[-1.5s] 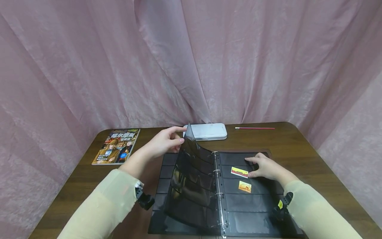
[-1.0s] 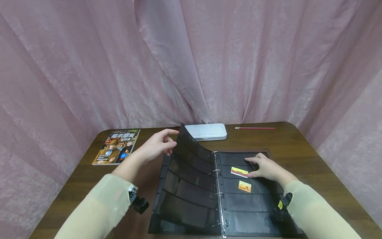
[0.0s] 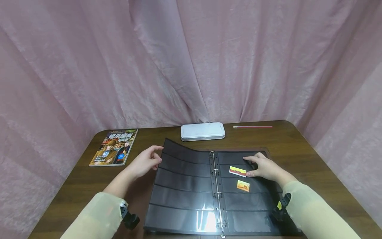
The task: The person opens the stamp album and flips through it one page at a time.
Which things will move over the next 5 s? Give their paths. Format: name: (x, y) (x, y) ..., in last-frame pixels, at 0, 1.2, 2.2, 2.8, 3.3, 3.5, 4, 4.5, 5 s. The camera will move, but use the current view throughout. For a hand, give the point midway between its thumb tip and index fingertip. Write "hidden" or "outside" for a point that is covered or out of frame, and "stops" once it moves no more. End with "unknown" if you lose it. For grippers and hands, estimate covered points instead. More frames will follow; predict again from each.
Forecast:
left hand: (161, 153) (160, 167) stops
right hand: (242, 166) (242, 166) (244, 166) (254, 167) (263, 167) (264, 167) (264, 165) (266, 163) (269, 159)

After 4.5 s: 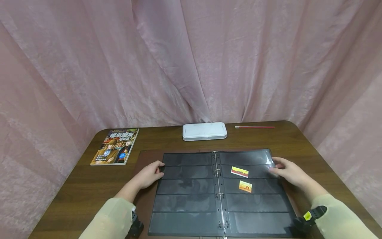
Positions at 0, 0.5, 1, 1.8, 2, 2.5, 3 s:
black album page with yellow and orange stamps: (254, 190) (255, 189) (257, 188) (260, 184) (260, 183) (261, 181) (260, 180)
right hand: (268, 164) (272, 160) (273, 162) (271, 150) (270, 148) (268, 141) (265, 136)

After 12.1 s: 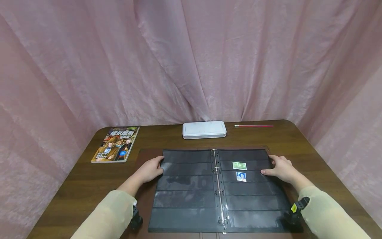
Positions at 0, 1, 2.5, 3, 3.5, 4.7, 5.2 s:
black album page with green and blue stamps: (252, 188) (252, 188) (255, 187) (256, 186) (257, 184) (255, 177) (251, 174)
right hand: (263, 164) (264, 161) (269, 163) (271, 164) (271, 158) (262, 141) (253, 135)

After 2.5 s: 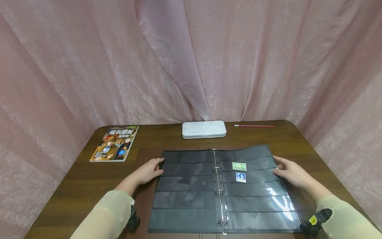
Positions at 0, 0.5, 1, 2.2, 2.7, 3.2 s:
black album page with green and blue stamps: (254, 187) (255, 186) (257, 184) (256, 177) (251, 175) (247, 173)
right hand: (269, 163) (271, 165) (271, 159) (262, 141) (254, 136) (247, 132)

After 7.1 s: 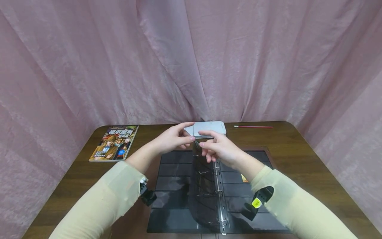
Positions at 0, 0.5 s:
right hand: (197, 138) (215, 145)

